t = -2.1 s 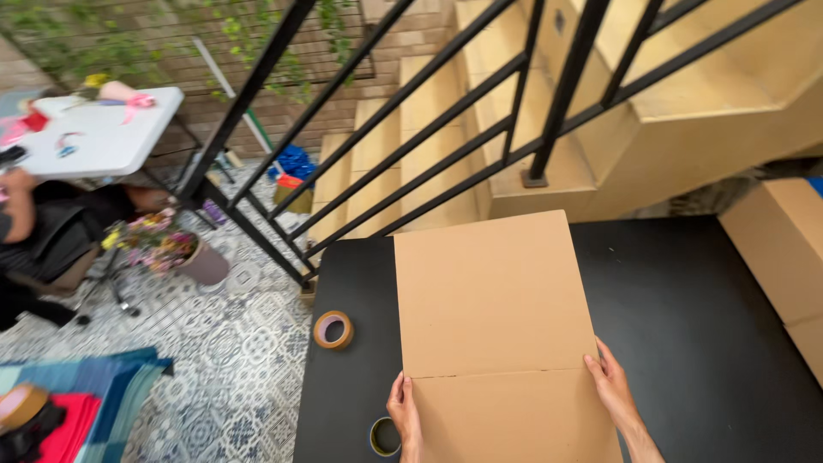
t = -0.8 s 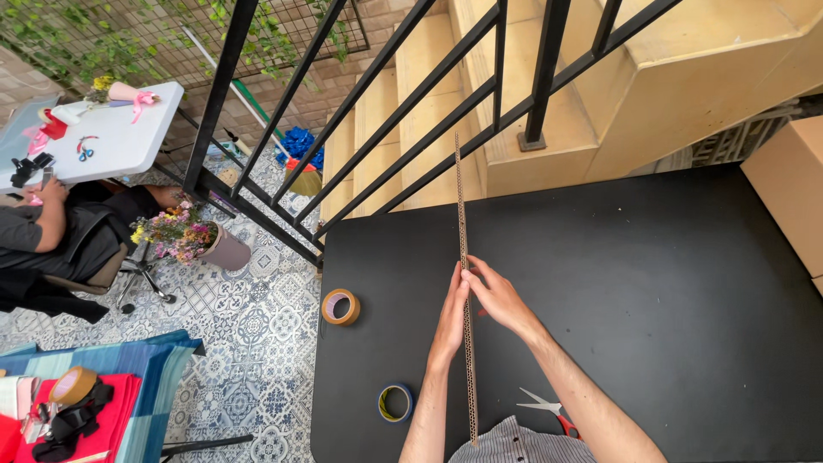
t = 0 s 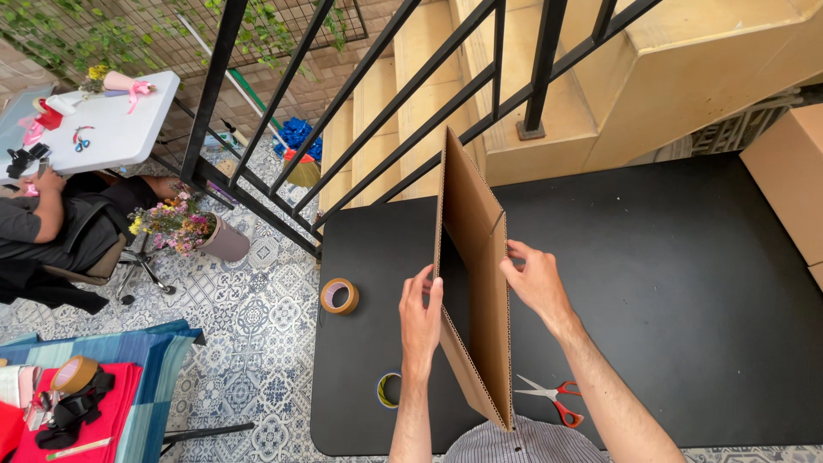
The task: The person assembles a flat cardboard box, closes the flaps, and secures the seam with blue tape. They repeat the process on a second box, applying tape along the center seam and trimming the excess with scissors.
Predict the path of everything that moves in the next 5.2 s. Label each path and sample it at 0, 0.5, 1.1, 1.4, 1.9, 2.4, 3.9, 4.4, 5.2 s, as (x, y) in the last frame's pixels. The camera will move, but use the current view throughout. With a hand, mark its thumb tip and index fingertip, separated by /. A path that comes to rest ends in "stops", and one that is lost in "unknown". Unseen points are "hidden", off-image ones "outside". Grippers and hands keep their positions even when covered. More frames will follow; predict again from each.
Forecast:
brown cardboard box: (472, 280) (455, 281) (483, 264) (477, 265) (477, 263) (470, 266) (476, 253) (470, 254) (471, 257)
left hand: (438, 281)/(434, 268) (393, 297)/(393, 287) (377, 317)/(379, 330) (410, 319)/(413, 319) (440, 343)/(402, 333) (455, 348)/(413, 352) (496, 335)/(467, 345) (498, 326)/(466, 338) (488, 297)/(471, 305)
right hand: (502, 259)/(506, 240) (513, 257)/(513, 243) (578, 216)/(576, 226) (535, 226)/(531, 225) (544, 261)/(547, 217) (520, 273)/(513, 240) (553, 289)/(542, 245) (547, 288)/(536, 247) (544, 293)/(532, 249)

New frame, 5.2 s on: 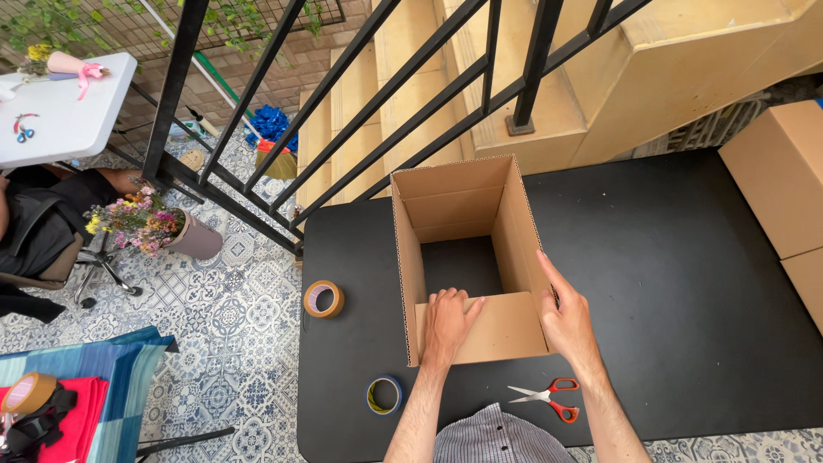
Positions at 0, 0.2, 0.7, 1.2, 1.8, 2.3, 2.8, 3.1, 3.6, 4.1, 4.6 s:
brown cardboard box: (468, 261) (466, 261) (471, 266) (470, 264) (472, 263) (474, 268) (474, 273) stops
left hand: (485, 300)/(467, 308) (480, 300)/(467, 299) (489, 319)/(469, 287) (491, 320)/(437, 284) (493, 318)/(444, 282) (464, 282)/(440, 254) (452, 268)/(443, 244) (450, 269)/(448, 249) (478, 288)/(473, 263) (393, 250)/(386, 219) (416, 248)/(406, 219)
right hand: (549, 301)/(536, 255) (547, 297)/(536, 253) (479, 248)/(484, 220) (500, 204)/(515, 176) (460, 196)/(463, 159) (458, 218)/(468, 177) (465, 251)/(470, 208) (468, 270)/(474, 230) (473, 282)/(473, 244) stops

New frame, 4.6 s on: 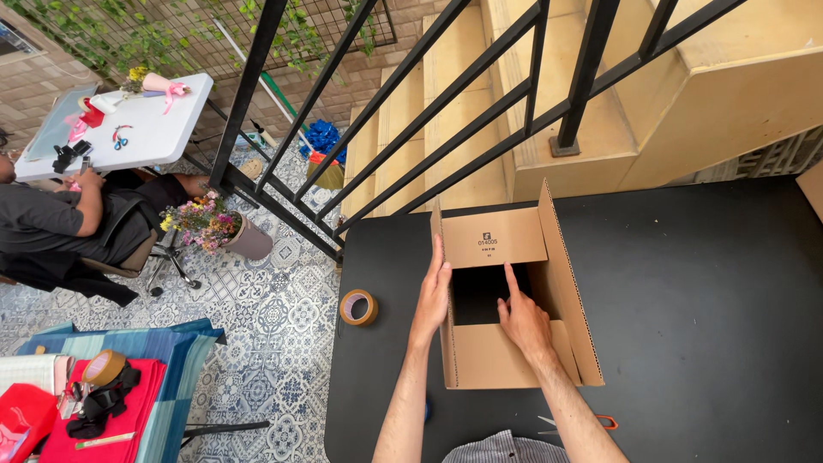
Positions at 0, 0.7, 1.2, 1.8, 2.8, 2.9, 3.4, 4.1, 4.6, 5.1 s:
left hand: (446, 265)/(438, 236) (491, 281)/(489, 253) (489, 277)/(490, 254) (480, 278)/(481, 249) (541, 383)/(523, 321) (537, 396)/(526, 334) (530, 393)/(526, 355) (525, 394)/(521, 372) (526, 393)/(522, 382) (449, 415)/(439, 409)
right hand: (501, 303)/(507, 264) (502, 297)/(494, 276) (544, 254)/(533, 221) (520, 262)/(519, 226) (488, 247)/(494, 218) (484, 237)/(492, 210) (491, 223)/(486, 218) (486, 229)/(484, 221) (493, 328)/(486, 294) (503, 361)/(490, 328)

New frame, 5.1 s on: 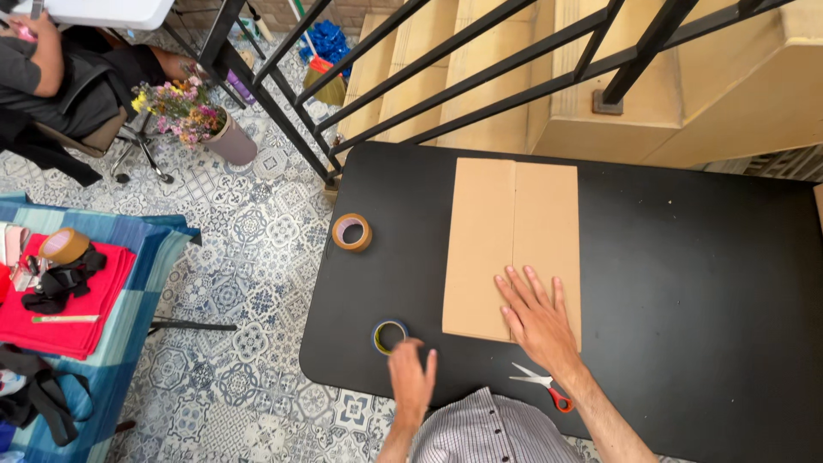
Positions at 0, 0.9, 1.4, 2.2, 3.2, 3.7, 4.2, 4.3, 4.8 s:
blue tape roll: (390, 337) (400, 309) (497, 259) (515, 264) (516, 265) (514, 266) (536, 270) (533, 270) (540, 267)
left hand: (432, 350)/(422, 344) (417, 320)/(408, 316) (509, 295)/(508, 278) (518, 297)/(522, 285) (520, 299)/(518, 288) (515, 293)/(509, 287) (537, 300)/(522, 298) (534, 301)/(524, 296) (542, 300)/(528, 287)
right hand: (505, 310)/(498, 277) (503, 307)/(497, 275) (501, 310)/(527, 267) (523, 305)/(529, 275) (531, 293)/(531, 289) (531, 308)/(530, 311) (564, 283)/(554, 285) (564, 289)/(552, 291) (583, 277)/(585, 277)

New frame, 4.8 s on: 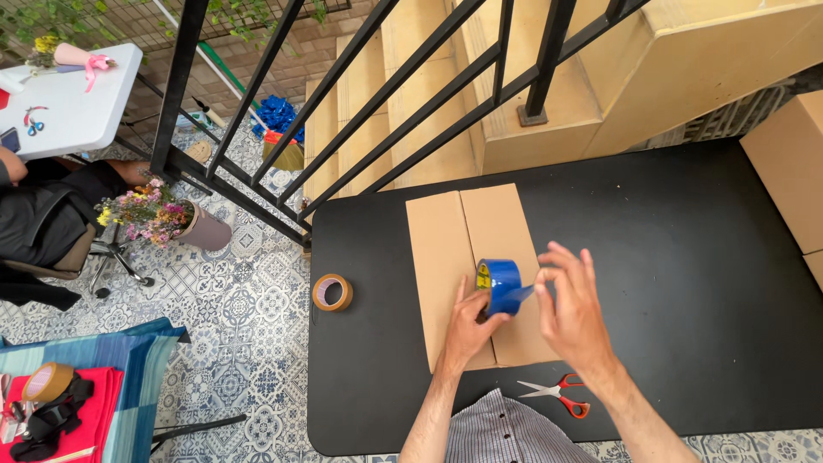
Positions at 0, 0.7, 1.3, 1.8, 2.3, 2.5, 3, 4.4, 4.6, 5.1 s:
blue tape roll: (498, 286) (488, 277) (486, 270) (487, 268) (487, 271) (485, 268) (479, 251) (473, 254) (471, 247) (471, 247)
left hand: (513, 314)/(500, 304) (495, 295)/(489, 307) (500, 290)/(488, 306) (502, 281)/(488, 301) (504, 280)/(492, 300) (494, 281)/(505, 284) (485, 250)/(494, 273) (481, 254)/(493, 276) (479, 248)/(491, 265) (476, 243)/(492, 261)
right hand: (537, 285)/(539, 285) (520, 325)/(518, 327) (505, 280)/(508, 282) (522, 228)/(523, 226) (493, 159)/(494, 160) (476, 155)/(476, 160) (465, 141)/(467, 148) (466, 151)/(466, 155) (464, 153)/(465, 161) (471, 120)/(471, 128)

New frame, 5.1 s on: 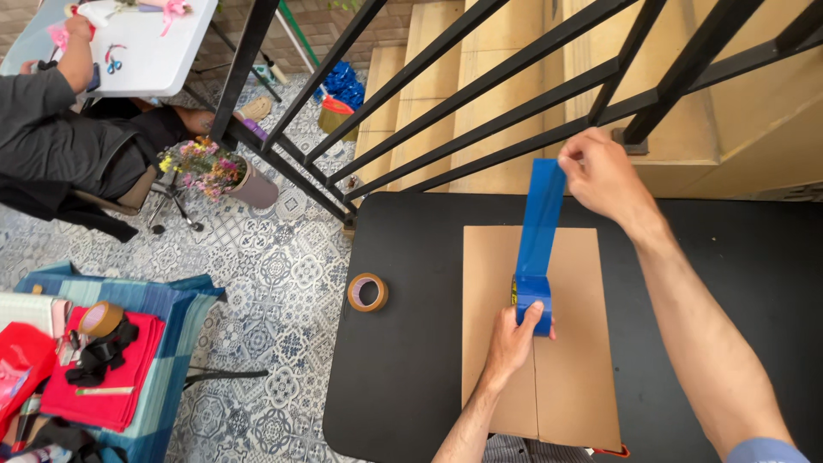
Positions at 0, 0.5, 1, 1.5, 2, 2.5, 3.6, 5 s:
blue tape roll: (532, 305) (535, 313) (540, 318) (541, 316) (541, 316) (536, 312) (534, 308) (536, 329)
left hand: (540, 301)/(552, 322) (538, 295)/(558, 323) (543, 300)/(561, 329) (546, 314)/(561, 338) (544, 323)/(551, 344) (544, 319)/(552, 345) (536, 318)/(551, 337) (528, 432)/(542, 418)
right hand: (564, 157)/(561, 165) (548, 186)/(565, 173) (540, 199)/(544, 201) (532, 224)/(532, 234) (536, 236)/(545, 235) (529, 194)/(520, 228) (579, 190)/(540, 193) (525, 358)/(522, 345)

